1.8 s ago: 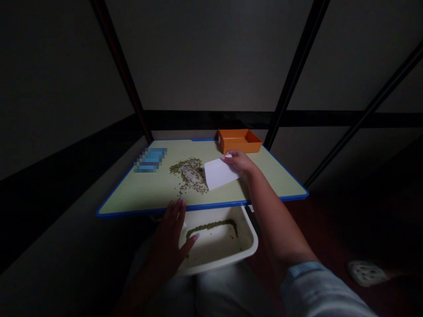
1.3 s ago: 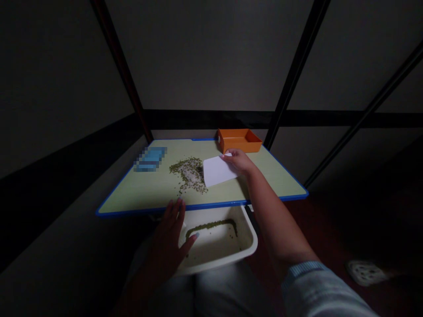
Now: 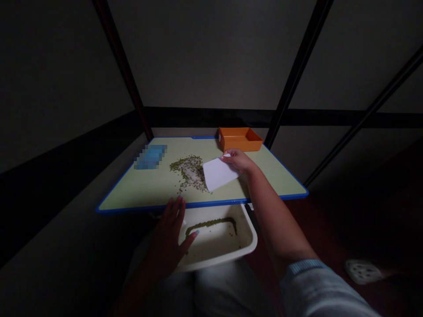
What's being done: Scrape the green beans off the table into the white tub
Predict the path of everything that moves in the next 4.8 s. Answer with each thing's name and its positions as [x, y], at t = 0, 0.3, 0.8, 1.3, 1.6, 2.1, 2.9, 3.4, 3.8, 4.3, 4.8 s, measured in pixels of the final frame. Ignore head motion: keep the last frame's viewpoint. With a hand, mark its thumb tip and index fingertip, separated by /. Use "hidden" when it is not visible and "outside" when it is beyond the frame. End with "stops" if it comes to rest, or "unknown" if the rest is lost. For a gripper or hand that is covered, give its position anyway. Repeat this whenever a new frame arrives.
white plastic scraper: [220, 173] [220, 175] [219, 179] [216, 186] [215, 187] [215, 185] [214, 186] [213, 182] [220, 160] [219, 181] [221, 173]
right hand: [217, 159]/[225, 159] [217, 161]/[224, 161] [217, 166]/[224, 167] [218, 177]/[226, 176] [217, 179]/[226, 177] [217, 176]/[225, 176] [216, 178]/[225, 177] [215, 173]/[224, 173] [225, 144]/[231, 153] [217, 167]/[227, 166] [219, 161]/[231, 161]

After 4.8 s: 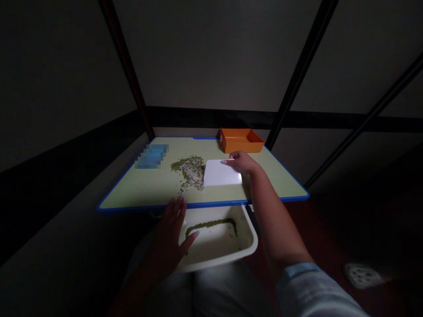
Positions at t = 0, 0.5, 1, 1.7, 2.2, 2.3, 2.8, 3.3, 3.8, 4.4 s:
white plastic scraper: [222, 173] [224, 160] [228, 160] [216, 170] [226, 173] [234, 170] [227, 197] [223, 197] [225, 194] [226, 193]
right hand: [220, 162]/[232, 162] [229, 146]/[237, 152] [232, 150]/[240, 153] [225, 167]/[225, 171] [241, 169]/[239, 173] [248, 170]/[245, 174] [240, 208]/[236, 204] [234, 211]/[228, 205] [234, 208]/[230, 202] [234, 208]/[231, 202]

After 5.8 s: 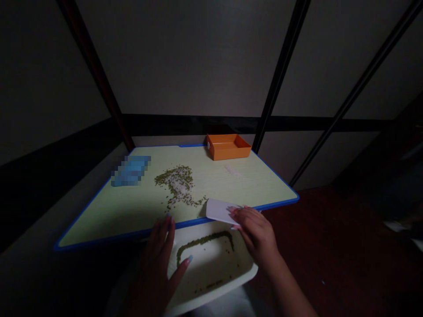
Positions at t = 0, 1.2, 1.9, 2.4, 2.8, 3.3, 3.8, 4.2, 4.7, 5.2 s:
white plastic scraper: [223, 211] [220, 207] [214, 206] [212, 192] [224, 178] [227, 172] [218, 171] [214, 182] [221, 184] [226, 181]
right hand: [234, 226]/[230, 219] [229, 222]/[223, 213] [224, 221]/[219, 212] [222, 202]/[216, 196] [230, 187]/[226, 183] [238, 179]/[233, 175] [223, 158]/[224, 163] [215, 168]/[216, 171] [220, 170]/[220, 172] [225, 165]/[227, 169]

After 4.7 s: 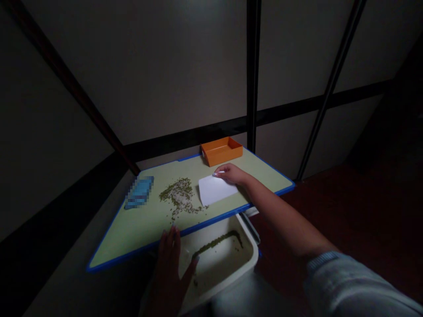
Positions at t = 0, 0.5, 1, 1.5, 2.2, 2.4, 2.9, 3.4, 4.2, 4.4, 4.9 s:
white plastic scraper: [217, 188] [221, 185] [221, 185] [220, 188] [220, 187] [220, 188] [218, 188] [218, 191] [217, 196] [215, 197] [213, 202]
right hand: [212, 176]/[215, 177] [216, 170]/[220, 173] [216, 171]/[220, 173] [216, 174]/[219, 175] [215, 174]/[219, 176] [215, 174]/[218, 176] [214, 175]/[218, 177] [214, 178]/[217, 179] [211, 185]/[221, 184] [211, 187]/[222, 186] [209, 191]/[220, 190]

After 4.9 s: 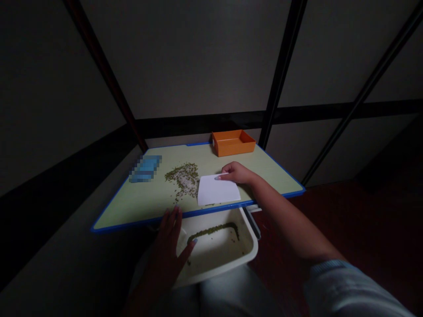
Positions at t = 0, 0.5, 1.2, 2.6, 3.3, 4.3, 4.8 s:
white plastic scraper: [218, 190] [216, 193] [215, 196] [199, 212] [211, 194] [226, 161] [213, 165]
right hand: [216, 179]/[227, 180] [214, 182]/[225, 182] [212, 184]/[224, 184] [206, 221]/[212, 222] [217, 207]/[219, 205] [231, 164]/[232, 168] [217, 168]/[219, 170]

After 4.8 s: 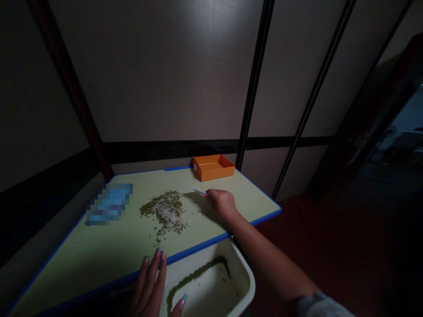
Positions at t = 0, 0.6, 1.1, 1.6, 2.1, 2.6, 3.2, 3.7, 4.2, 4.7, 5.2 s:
white plastic scraper: [200, 193] [210, 187] [216, 195] [213, 198] [211, 184] [219, 186] [229, 184] [223, 190] [220, 194] [218, 194] [215, 195]
right hand: [205, 196]/[206, 198] [220, 186]/[217, 189] [229, 185]/[224, 182] [223, 187]/[221, 190] [224, 189]/[219, 186] [229, 184]/[230, 190] [244, 180]/[240, 186] [231, 183]/[233, 187] [228, 185]/[228, 187] [227, 185]/[227, 186] [224, 186]/[224, 187]

